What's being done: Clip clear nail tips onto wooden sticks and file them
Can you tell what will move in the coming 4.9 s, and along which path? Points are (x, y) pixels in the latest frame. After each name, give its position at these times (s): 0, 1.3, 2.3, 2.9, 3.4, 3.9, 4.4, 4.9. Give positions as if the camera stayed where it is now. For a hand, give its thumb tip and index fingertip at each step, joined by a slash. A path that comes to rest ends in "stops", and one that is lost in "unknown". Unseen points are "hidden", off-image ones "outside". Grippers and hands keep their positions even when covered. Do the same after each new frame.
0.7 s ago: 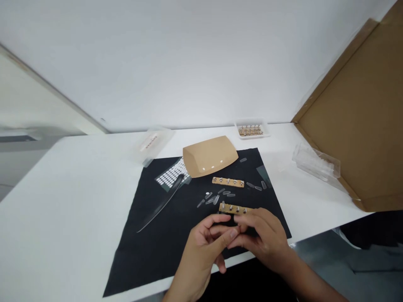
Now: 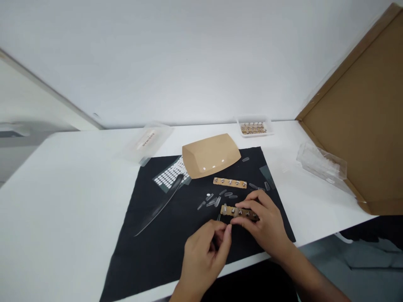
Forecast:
clear nail tip: hidden (265, 190) (256, 229) (244, 237) (244, 210) (241, 211) stops
left hand: (227, 228)/(228, 233) (231, 220)/(236, 209) (249, 238)/(254, 229) (250, 237)/(250, 242) (228, 222)/(232, 218) (234, 219)/(240, 213) (243, 223)/(247, 213) (240, 221)/(246, 211)
right hand: (233, 216)/(236, 206) (265, 193)/(263, 184) (261, 231)/(258, 227) (247, 250)/(242, 233) (243, 217)/(243, 204) (242, 215)/(240, 204) (242, 212)/(239, 204) (261, 194)/(255, 183)

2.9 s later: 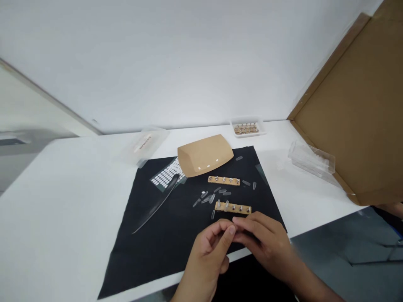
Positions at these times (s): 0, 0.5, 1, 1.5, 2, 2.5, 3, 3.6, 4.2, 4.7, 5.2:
clear nail tip: (235, 228) (236, 205) (234, 205) (235, 204) (233, 203) hidden hidden hidden hidden hidden hidden
clear nail tip: (246, 183) (246, 183) (246, 183) (246, 183) (246, 183) (244, 185) (242, 183) (244, 195) (242, 200) (239, 203) (240, 203)
left hand: (239, 226)/(241, 232) (220, 216)/(224, 211) (227, 213)/(232, 207) (235, 216)/(238, 207) (233, 215)/(238, 205) (229, 214)/(237, 204) (228, 217)/(234, 209) (236, 216)/(238, 208) (240, 211)/(239, 209) stops
right hand: (237, 239)/(232, 223) (235, 210)/(235, 198) (234, 209)/(232, 199) (234, 207)/(232, 199) (252, 189)/(247, 179) (246, 186)/(246, 186) (247, 189)/(240, 181) (244, 201)/(243, 192) (240, 201)/(243, 197) (238, 205)/(239, 204) (237, 200)/(240, 200)

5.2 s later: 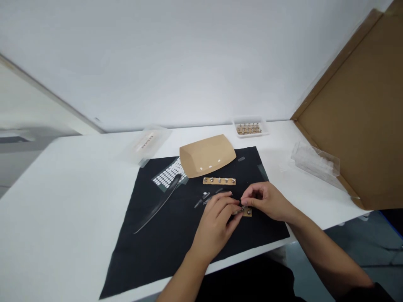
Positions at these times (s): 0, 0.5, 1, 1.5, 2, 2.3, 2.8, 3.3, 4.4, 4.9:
clear nail tip: (242, 205) (245, 208) (246, 217) (247, 222) (250, 228) (252, 232) (245, 213) (241, 208) stops
left hand: (240, 211)/(242, 212) (244, 214)/(247, 212) (247, 217)/(249, 219) (246, 224)/(247, 230) (247, 228)/(251, 226) (249, 233)/(253, 235) (243, 216)/(249, 219) (239, 210)/(244, 213) stops
right hand: (240, 202)/(242, 202) (243, 206)/(247, 206) (244, 217)/(248, 213) (246, 219)/(251, 215) (246, 228)/(249, 221) (249, 235)/(252, 218) (248, 217)/(247, 199) (246, 216)/(246, 207) stops

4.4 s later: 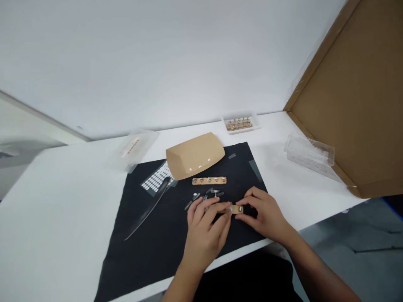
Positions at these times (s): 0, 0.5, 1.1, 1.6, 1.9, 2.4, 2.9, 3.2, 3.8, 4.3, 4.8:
clear nail tip: (214, 191) (214, 191) (214, 191) (222, 193) (223, 188) (226, 205) (228, 207) (231, 215) (228, 220) (227, 212) (225, 209)
left hand: (229, 214)/(232, 217) (229, 213)/(233, 216) (212, 196)/(212, 194) (215, 193)/(217, 194) (217, 187)/(218, 190) (220, 207)/(221, 212) (225, 210)/(224, 222) (224, 219)/(229, 217) (221, 217)/(228, 214) (223, 210)/(228, 207) (215, 216)/(223, 203)
right hand: (237, 215)/(237, 205) (238, 216)/(237, 205) (243, 217)/(240, 206) (245, 215)/(241, 207) (243, 214)/(241, 208) (244, 214)/(241, 207) (244, 214)/(240, 207) (246, 218)/(242, 201) (232, 231)/(228, 230) (228, 218)/(226, 219) (228, 211)/(226, 214)

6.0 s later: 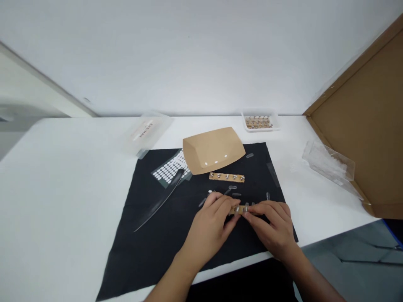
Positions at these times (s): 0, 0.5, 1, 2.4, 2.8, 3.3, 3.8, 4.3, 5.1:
curved black nail file: (161, 202) (161, 202) (161, 202) (161, 202) (168, 189) (160, 185) (198, 154) (200, 158) (202, 158)
clear nail tip: (268, 196) (268, 196) (268, 196) (259, 230) (247, 191) (217, 165) (211, 152) (207, 154) (207, 154)
left hand: (238, 213)/(241, 204) (237, 212)/(240, 205) (236, 214)/(240, 207) (260, 239)/(267, 242) (165, 199)/(153, 189) (159, 185)/(160, 189) (203, 157)/(207, 151) (200, 158)/(207, 155) (200, 159)/(203, 176)
right hand: (252, 214)/(245, 215) (250, 212)/(245, 216) (275, 203)/(273, 195) (263, 240)/(261, 233) (248, 193)/(250, 199) (217, 165)/(226, 169) (211, 149)/(218, 155) (207, 147)/(215, 157) (209, 143)/(216, 153)

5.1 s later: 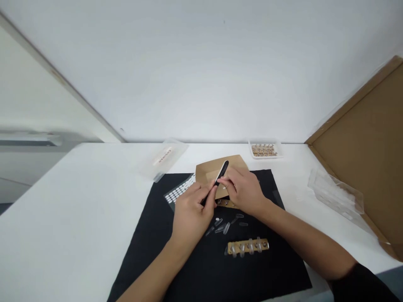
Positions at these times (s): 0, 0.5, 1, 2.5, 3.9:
curved black nail file: (215, 184) (188, 187) hidden (153, 252) (153, 252)
clear nail tip: (219, 180) (233, 171) (259, 224) (272, 270) (269, 240)
left hand: (214, 186)/(215, 203) (190, 193)/(188, 180) unknown
right hand: (222, 171)/(228, 180) (236, 170)/(241, 176) (266, 233)/(270, 242) (271, 286)/(271, 263) (268, 249)/(270, 226)

